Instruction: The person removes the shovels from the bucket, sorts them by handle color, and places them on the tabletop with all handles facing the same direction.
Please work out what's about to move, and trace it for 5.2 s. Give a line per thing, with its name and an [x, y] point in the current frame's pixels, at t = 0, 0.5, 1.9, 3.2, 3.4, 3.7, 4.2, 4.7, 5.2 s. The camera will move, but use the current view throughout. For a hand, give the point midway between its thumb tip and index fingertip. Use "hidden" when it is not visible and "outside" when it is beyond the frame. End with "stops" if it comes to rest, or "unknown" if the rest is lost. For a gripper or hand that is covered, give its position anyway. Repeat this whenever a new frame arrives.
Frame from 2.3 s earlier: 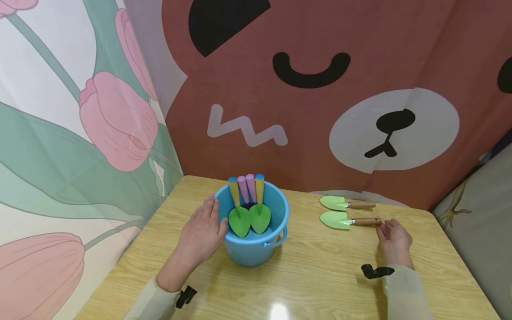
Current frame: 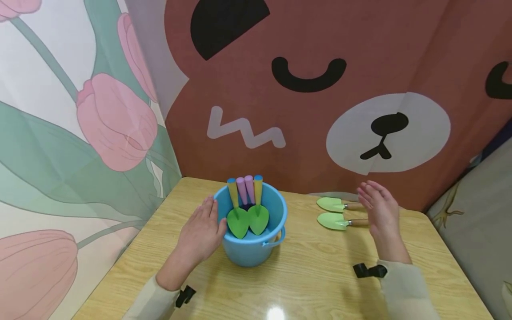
right hand: [371, 182] [361, 179] [325, 170] [287, 166] [282, 167] [275, 169] [267, 170] [262, 173] [261, 176]

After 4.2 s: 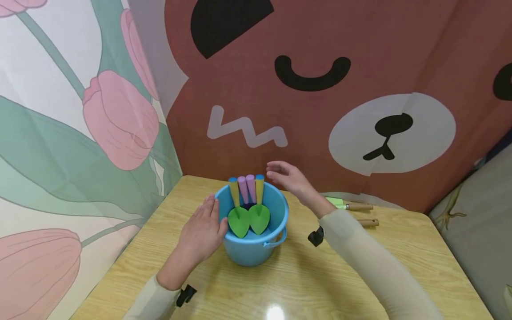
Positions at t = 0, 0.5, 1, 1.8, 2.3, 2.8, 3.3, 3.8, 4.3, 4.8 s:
green shovel with yellow handle: [260, 208] [260, 208] [260, 208] [258, 208] [259, 208] [261, 206] [260, 200] [259, 198] [263, 191] [268, 188]
right hand: [269, 169] [264, 172] [263, 176] [260, 180] [260, 181] [262, 180] [260, 175] [262, 170] [266, 162] [274, 152]

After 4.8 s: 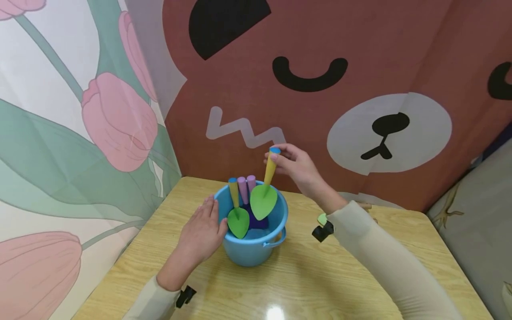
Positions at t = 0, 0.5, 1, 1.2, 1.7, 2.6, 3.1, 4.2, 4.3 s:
green shovel with yellow handle: [266, 188] [266, 185] [269, 184] [273, 183] [282, 180] [300, 181] [311, 181] [331, 188] [332, 188]
right hand: [272, 152] [281, 146] [291, 146] [296, 146] [310, 145] [335, 151] [347, 156] [374, 166] [375, 167]

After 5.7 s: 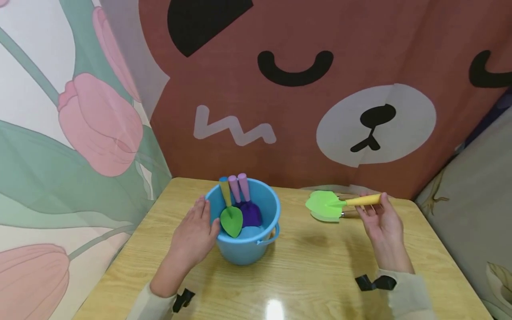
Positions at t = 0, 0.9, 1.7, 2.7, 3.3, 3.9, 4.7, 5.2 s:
green shovel with yellow handle: [341, 204] [345, 216] [343, 221] [343, 227] [342, 230] stops
right hand: [386, 192] [387, 208] [382, 213] [380, 218] [379, 219] [380, 220] stops

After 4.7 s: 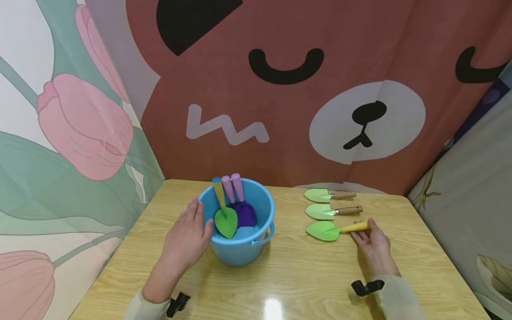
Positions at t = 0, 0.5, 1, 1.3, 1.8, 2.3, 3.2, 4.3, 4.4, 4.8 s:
right hand: [373, 219] [374, 219] [375, 221] [379, 223] [388, 223] [397, 222] [391, 205] [373, 196] [371, 196] [362, 195]

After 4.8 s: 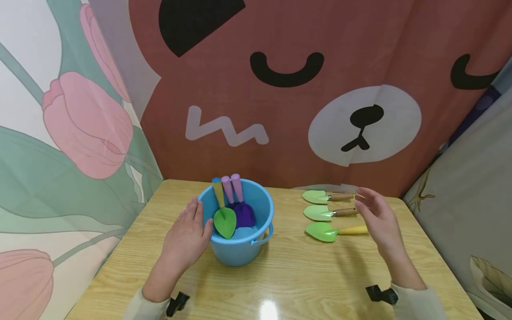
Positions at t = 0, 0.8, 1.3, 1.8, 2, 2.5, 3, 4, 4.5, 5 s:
right hand: [359, 196] [343, 192] [335, 192] [327, 190] [323, 188] [312, 185] [299, 179] [279, 172] [271, 170] [262, 170]

